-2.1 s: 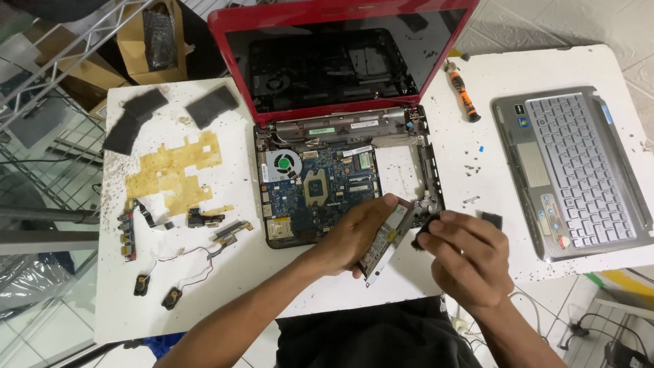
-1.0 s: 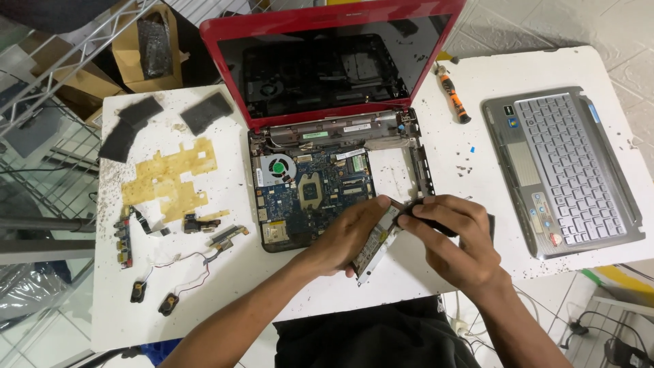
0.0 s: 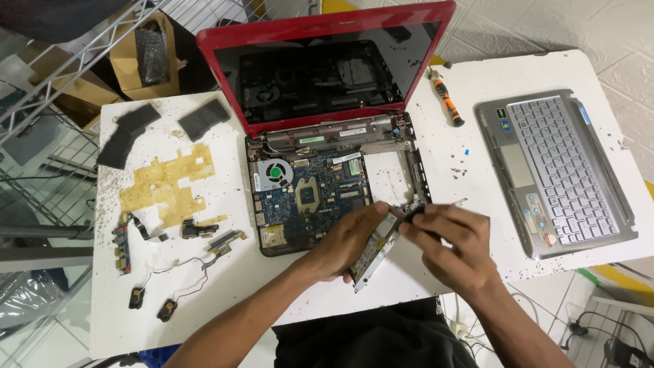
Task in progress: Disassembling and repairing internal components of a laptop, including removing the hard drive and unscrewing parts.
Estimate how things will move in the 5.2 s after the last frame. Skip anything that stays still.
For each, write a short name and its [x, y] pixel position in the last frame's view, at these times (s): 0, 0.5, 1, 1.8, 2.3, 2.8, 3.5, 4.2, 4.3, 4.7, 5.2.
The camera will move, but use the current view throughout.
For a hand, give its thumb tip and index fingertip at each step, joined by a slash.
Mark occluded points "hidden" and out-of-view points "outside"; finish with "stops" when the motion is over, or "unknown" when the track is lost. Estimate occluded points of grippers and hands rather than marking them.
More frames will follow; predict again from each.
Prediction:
black foam pad: [417, 215] [419, 217] [415, 219] [405, 231] [395, 239] [371, 269] [388, 241] [372, 268] [382, 252] [394, 247] [392, 236]
left hand: [382, 205]/[403, 232] [378, 203]/[398, 230] [377, 205]/[397, 232] [378, 207]/[397, 233] [376, 206]/[395, 228] [375, 204]/[395, 223] [377, 202]/[394, 226] [377, 204]/[395, 218] [376, 203]/[386, 211] [381, 204]/[398, 218] [379, 205]/[395, 236]
right hand: [415, 225]/[406, 231] [421, 216]/[405, 227] [418, 224]/[407, 235] [401, 237]/[399, 244] [384, 251]/[388, 249] [355, 288]/[360, 286] [382, 255]/[377, 254] [357, 286]/[360, 285] [368, 267]/[370, 273] [374, 266]/[378, 268] [383, 256]/[383, 252]

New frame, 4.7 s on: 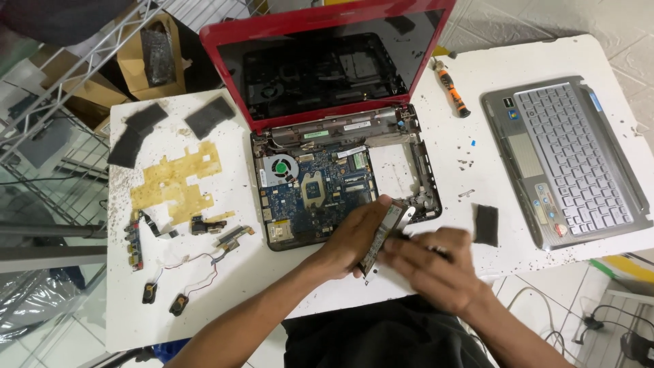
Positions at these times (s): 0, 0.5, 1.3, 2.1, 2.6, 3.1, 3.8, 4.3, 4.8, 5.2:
silver laptop hard drive: [385, 236] [381, 233] [387, 231] [385, 239] [386, 251] [385, 271] [380, 255] [382, 261] [376, 265] [379, 267]
black foam pad: [400, 239] [397, 229] [385, 256] [421, 219] [423, 226] [443, 248] hidden hidden hidden hidden
left hand: [385, 198]/[403, 212] [383, 198]/[401, 229] [387, 192]/[394, 206] [389, 193]/[399, 221] [389, 211]/[402, 234] [378, 250]/[385, 239] outside unknown
right hand: [380, 259]/[384, 260] [388, 249]/[388, 244] [379, 272]/[372, 275] [429, 238]/[411, 244] [416, 242]/[413, 241] [452, 243]/[446, 234] [393, 238]/[399, 259] [392, 240]/[385, 262] [387, 240]/[379, 260] [391, 248]/[385, 265]

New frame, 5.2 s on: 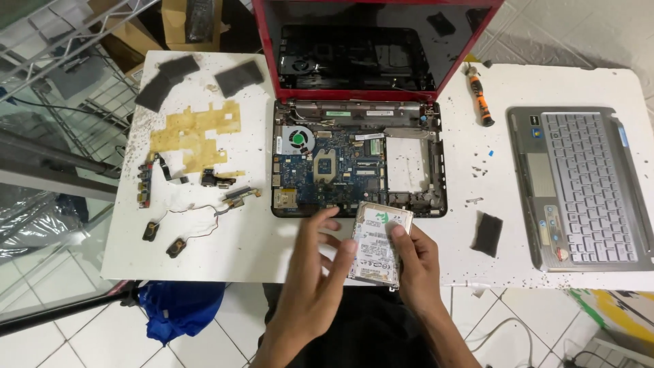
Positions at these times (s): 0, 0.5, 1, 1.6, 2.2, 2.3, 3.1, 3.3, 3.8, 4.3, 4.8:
silver laptop hard drive: [378, 244] [358, 220] [360, 221] [358, 225] [352, 224] [350, 223] [355, 233] [345, 223] [331, 225] [336, 227] [329, 226]
black foam pad: hidden [412, 233] [387, 228] [370, 231] [353, 245] [349, 255] [389, 206] [368, 248] [362, 259] [366, 263] [356, 268]
left hand: [352, 246]/[346, 217] [370, 228]/[360, 199] [354, 224]/[358, 208] [333, 217]/[349, 197] [304, 221]/[346, 191] [302, 221]/[343, 190] [312, 233]/[347, 199] [308, 226]/[329, 190] [291, 230]/[303, 192] [295, 237]/[305, 197] [290, 237]/[299, 196]
right hand: [393, 228]/[383, 245] [419, 232]/[419, 221] [377, 231]/[381, 216] [359, 232]/[361, 218] [355, 220]/[355, 207] [357, 223]/[356, 209] [386, 197]/[385, 185] [372, 247]/[365, 238] [385, 267]/[363, 256] [365, 266]/[370, 256] [347, 271]/[356, 262]

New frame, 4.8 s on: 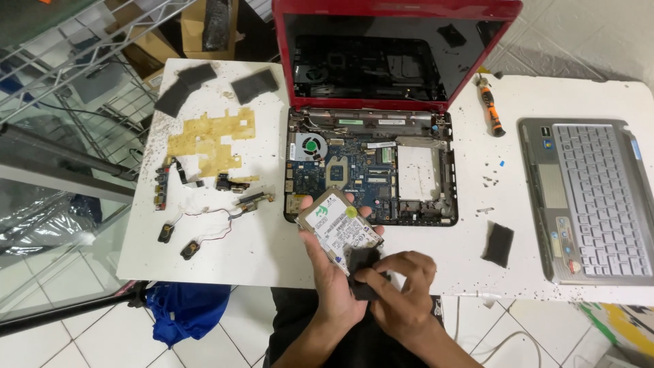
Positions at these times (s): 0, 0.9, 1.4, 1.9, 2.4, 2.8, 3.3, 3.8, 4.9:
silver laptop hard drive: [339, 229] [202, 139] [216, 134] [208, 136] stops
black foam pad: [365, 272] [314, 268] [319, 261] [336, 254] stops
orange and black screwdriver: [489, 105] [489, 105] [489, 105] [489, 105] [514, 103] [540, 201] [422, 204] [425, 203] [434, 132]
left hand: [303, 238]/[312, 199] [171, 117]/[175, 142] [198, 109]/[192, 115] [328, 166]/[329, 158] [408, 182]/[408, 180] [384, 188]/[395, 183] [347, 150]/[352, 152] [369, 149]/[363, 136] [362, 126]/[364, 123]
right hand: [358, 273]/[367, 265] [297, 270]/[294, 261] [306, 263]/[310, 248] [492, 158]/[495, 166] [528, 107]/[524, 118] [565, 180]/[539, 185] [427, 193]/[444, 179] [425, 194]/[457, 175] [412, 135]/[470, 107]

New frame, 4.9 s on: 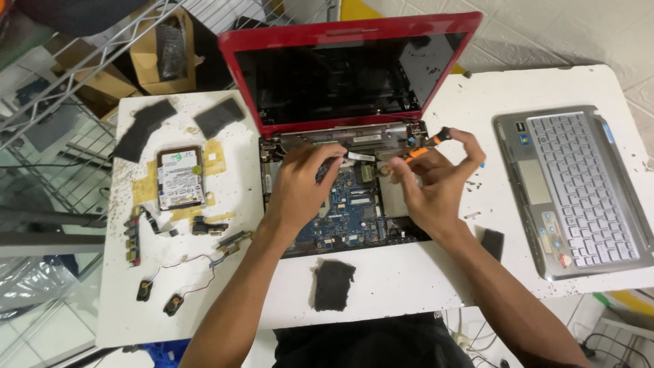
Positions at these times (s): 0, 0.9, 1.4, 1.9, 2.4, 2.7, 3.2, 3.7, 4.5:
orange and black screwdriver: [416, 152] [342, 153] [316, 133] [301, 139] [290, 146] [295, 148] [293, 144] stops
left hand: [341, 157]/[342, 154] [285, 199]/[289, 183] [278, 196]/[276, 184] [277, 195]/[278, 179] [286, 197]/[284, 181] [270, 181]/[273, 174] [294, 152]/[292, 141] [302, 151]/[290, 136] [288, 146]/[296, 121]
right hand: [394, 162]/[450, 130] [321, 175]/[354, 122] [299, 151]/[324, 109] [284, 157]/[302, 123] [278, 162]/[273, 133] [285, 163]/[282, 132] [308, 161]/[288, 137] [307, 160]/[281, 137] [306, 159]/[287, 133]

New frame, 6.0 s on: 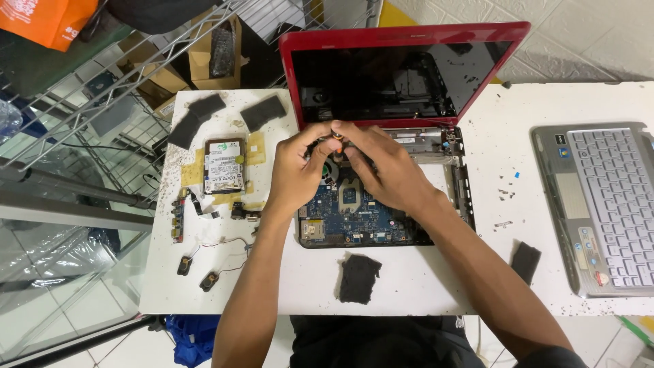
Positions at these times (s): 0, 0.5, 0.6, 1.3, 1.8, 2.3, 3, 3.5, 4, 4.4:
orange and black screwdriver: [336, 139] [308, 135] [308, 137] [319, 149] [309, 150] [305, 150] [307, 154] [311, 153] [315, 154] [321, 129]
left hand: [340, 140]/[343, 126] [333, 140]/[318, 132] [330, 146]/[317, 128] [334, 155]/[338, 149] [334, 155]/[333, 155] [332, 150]/[324, 155] [329, 154]/[333, 162] [335, 152]/[337, 156] [336, 161]/[333, 164] [336, 148]/[327, 154]
right hand: [347, 152]/[331, 126] [324, 139]/[318, 124] [327, 139]/[321, 126] [339, 150]/[329, 136] [341, 143]/[335, 135] [331, 142]/[328, 134] [323, 158]/[310, 134] [328, 146]/[324, 129] [345, 148]/[330, 140] [313, 140]/[319, 125]

